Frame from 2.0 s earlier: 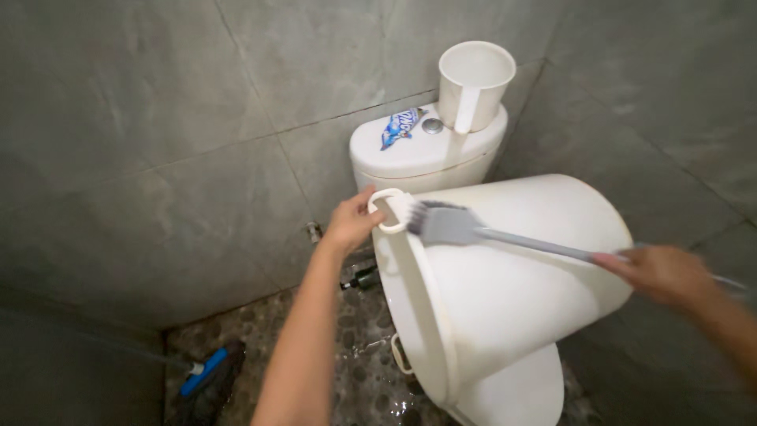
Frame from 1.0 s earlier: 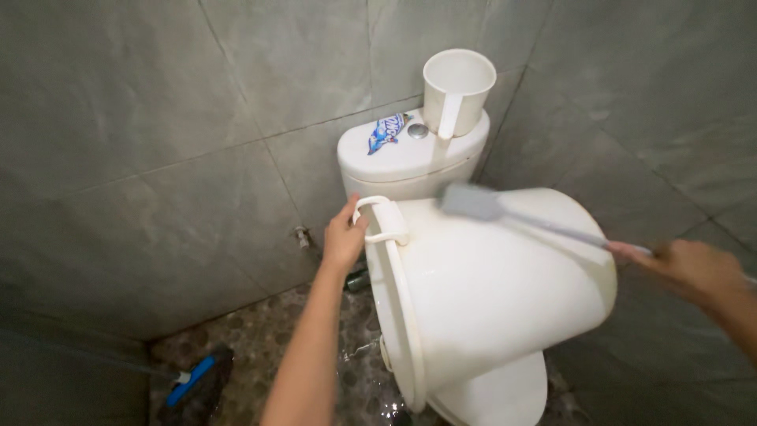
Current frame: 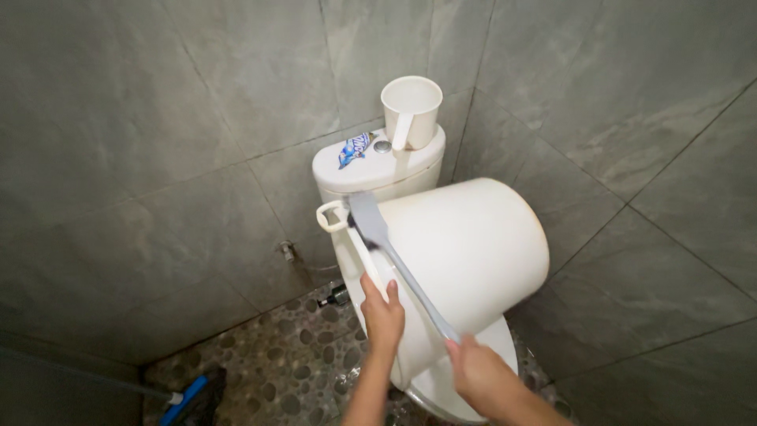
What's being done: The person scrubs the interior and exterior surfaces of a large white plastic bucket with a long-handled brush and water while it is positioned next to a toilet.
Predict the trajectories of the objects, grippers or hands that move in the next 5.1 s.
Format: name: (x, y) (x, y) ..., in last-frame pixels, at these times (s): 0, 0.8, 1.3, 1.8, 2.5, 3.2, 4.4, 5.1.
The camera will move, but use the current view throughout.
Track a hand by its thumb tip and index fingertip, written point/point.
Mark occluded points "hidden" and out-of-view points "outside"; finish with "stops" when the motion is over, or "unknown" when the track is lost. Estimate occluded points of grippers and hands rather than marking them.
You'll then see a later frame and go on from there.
gray long-handled scrub brush: (426, 303) (424, 318) (411, 317) (396, 288) (408, 317) (396, 297) (479, 300) (560, 299)
left hand: (392, 285)/(370, 271) (375, 275)/(355, 264) (370, 274)/(354, 271) (369, 273)/(352, 272) (370, 275)/(355, 274) (374, 274)/(357, 272) (372, 272)/(356, 277) (377, 272)/(362, 273)
right hand: (451, 343)/(462, 358) (460, 366)/(459, 353) (440, 362)/(437, 344) (411, 320)/(415, 304) (432, 372)/(431, 342) (419, 331)/(421, 322) (519, 335)/(525, 341) (554, 340)/(542, 325)

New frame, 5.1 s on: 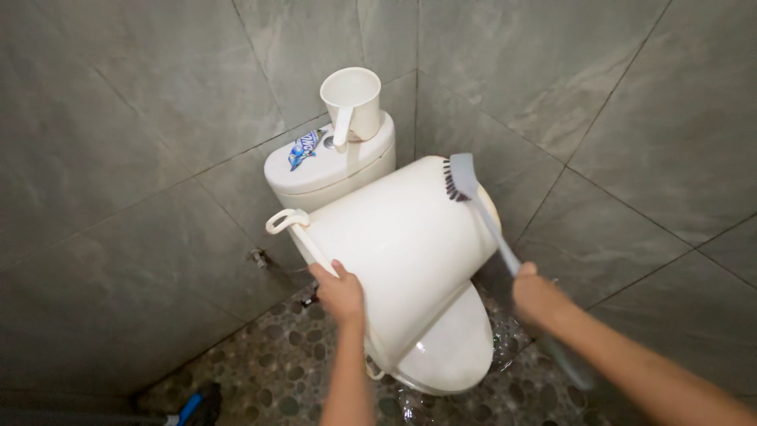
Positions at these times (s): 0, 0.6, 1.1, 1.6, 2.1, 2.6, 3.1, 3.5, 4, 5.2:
large white plastic bucket: (396, 246) (403, 260) (405, 265) (407, 271) (412, 273) (416, 277) (397, 265) (389, 267) (394, 263) (409, 274)
gray long-handled scrub brush: (511, 260) (468, 283) (482, 281) (485, 289) (492, 295) (538, 293) (507, 310) (480, 313) (482, 298) (495, 287)
left hand: (335, 263)/(321, 266) (352, 285)/(338, 289) (360, 296)/(348, 300) (369, 309)/(354, 311) (376, 308)/(339, 307) (360, 296)/(361, 311) (342, 301)/(323, 307) (323, 288)/(332, 296) (348, 288)/(334, 293) (354, 328)/(337, 330)
right hand: (509, 299)/(499, 287) (472, 295)/(477, 308) (478, 320)/(495, 301) (485, 322)/(501, 311) (500, 311)/(506, 308) (552, 325)/(555, 301) (538, 340)/(537, 329) (487, 322)/(504, 337) (490, 315)/(510, 321) (523, 288)/(528, 301)

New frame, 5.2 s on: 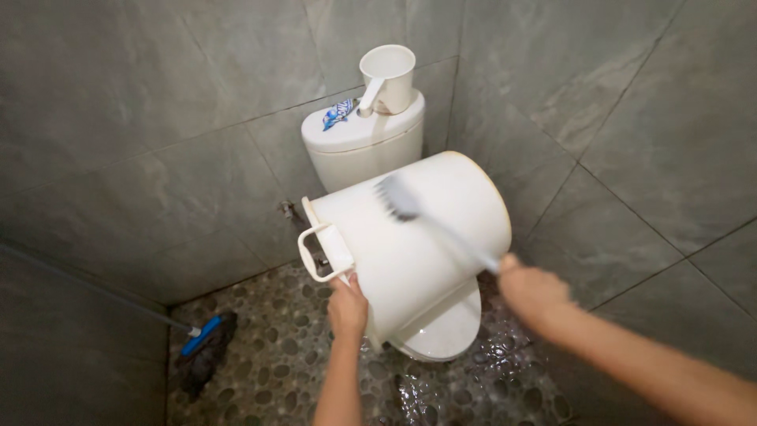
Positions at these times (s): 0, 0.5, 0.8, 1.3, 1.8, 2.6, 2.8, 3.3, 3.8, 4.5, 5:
large white plastic bucket: (410, 239) (408, 244) (407, 239) (419, 247) (410, 239) (408, 236) (408, 235) (406, 241) (406, 239) (424, 252) (417, 248)
gray long-handled scrub brush: (485, 260) (472, 256) (410, 274) (465, 262) (420, 309) (398, 296) (405, 314) (524, 257) (505, 273) (512, 258) (533, 263)
left hand: (352, 275)/(338, 276) (361, 273)/(343, 274) (353, 272)/(337, 272) (353, 274)/(340, 269) (350, 262)/(332, 251) (350, 262)/(332, 249) (347, 266)/(331, 257) (350, 269)/(332, 255) (355, 267)/(339, 258) (372, 295)/(352, 285) (373, 282)/(351, 271)
right hand: (509, 263)/(514, 278) (484, 259)/(490, 266) (433, 271)/(439, 284) (461, 271)/(478, 259) (449, 352)/(434, 302) (408, 320)/(405, 280) (422, 353)/(420, 308) (517, 262)/(536, 270) (524, 281)/(528, 288) (516, 290)/(507, 277) (535, 286)/(540, 279)

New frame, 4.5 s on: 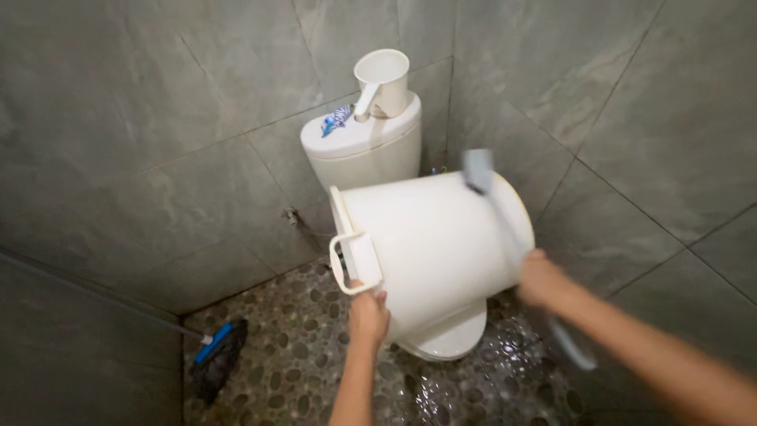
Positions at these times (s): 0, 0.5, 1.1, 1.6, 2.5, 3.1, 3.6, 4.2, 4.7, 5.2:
large white plastic bucket: (433, 251) (426, 247) (427, 244) (427, 244) (440, 267) stops
gray long-handled scrub brush: (523, 256) (544, 260) (469, 276) (445, 286) (473, 292) (420, 319) (410, 310) (434, 312) (442, 284) (435, 272)
left hand: (382, 294)/(363, 285) (383, 281)/(361, 271) (378, 288)/(357, 280) (375, 291)/(357, 282) (396, 279)/(341, 258) (371, 293)/(353, 284) (370, 297)/(350, 275) (375, 289)/(355, 273) (373, 286)/(354, 262) (372, 287)/(354, 264)
right hand: (527, 287)/(518, 274) (547, 283)/(551, 276) (494, 303)/(500, 288) (475, 307)/(474, 298) (487, 303)/(477, 267) (444, 342)/(422, 307) (440, 336)/(417, 300) (462, 341)/(439, 303) (468, 310)/(444, 276) (458, 299)/(436, 272)

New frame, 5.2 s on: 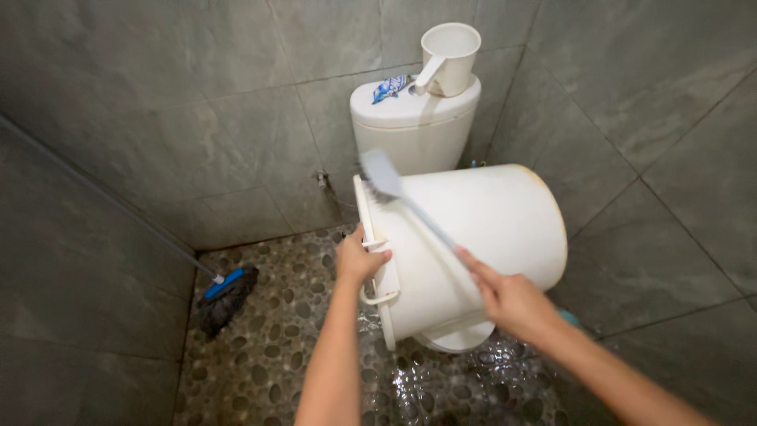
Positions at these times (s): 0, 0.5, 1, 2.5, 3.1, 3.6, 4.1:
large white plastic bucket: (461, 248) (461, 245) (461, 241) (456, 241) (462, 247) (476, 259) (457, 244)
gray long-handled scrub brush: (459, 252) (450, 280) (428, 286) (426, 267) (453, 269) (461, 307) (515, 289)
left hand: (387, 254)/(372, 228) (387, 254)/(372, 228) (388, 262)/(372, 238) (394, 262)/(375, 236) (397, 271)/(378, 242) (399, 292)/(380, 271) (414, 280)/(389, 265)
right hand: (477, 284)/(460, 252) (476, 315)/(461, 279) (449, 327)/(437, 282) (436, 293)/(429, 253) (471, 303)/(467, 264) (495, 362)/(495, 342) (527, 336)/(534, 320)

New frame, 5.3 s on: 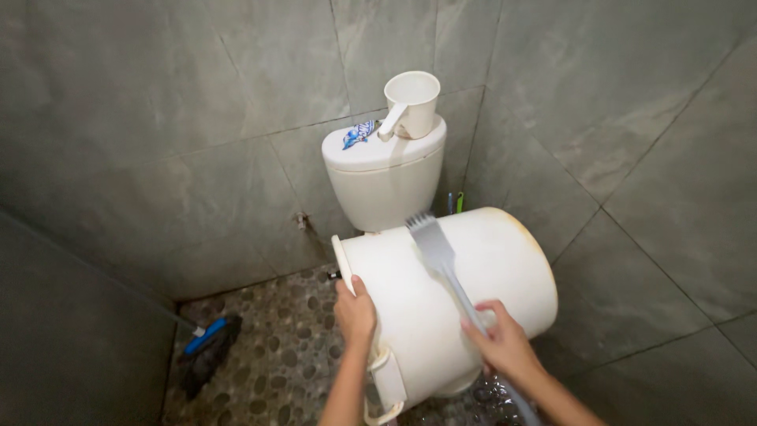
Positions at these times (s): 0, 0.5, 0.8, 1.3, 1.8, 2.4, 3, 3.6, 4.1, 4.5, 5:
large white plastic bucket: (447, 305) (453, 310) (454, 312) (455, 311) (461, 313) (445, 331) (453, 313) stops
gray long-handled scrub brush: (475, 317) (536, 307) (527, 273) (507, 295) (523, 287) (462, 307) (435, 330) (431, 324) (428, 322) (434, 322) (455, 330)
left hand: (356, 278)/(351, 286) (360, 271)/(357, 286) (358, 276)/(355, 289) (358, 282)/(353, 290) (385, 275)/(378, 282) (374, 305)/(351, 305) (377, 304)/(361, 304) (388, 299)/(372, 301) (388, 302)/(371, 302) (386, 306)/(370, 305) (382, 301)/(364, 303)
right hand: (466, 327)/(476, 319) (499, 263)/(514, 271) (521, 273)/(515, 237) (473, 271)/(464, 252) (479, 255)/(476, 241) (395, 278)/(388, 262) (381, 305)/(365, 285) (381, 294)/(369, 260) (375, 273)/(364, 250) (381, 273)/(370, 250) (400, 288)/(391, 269)

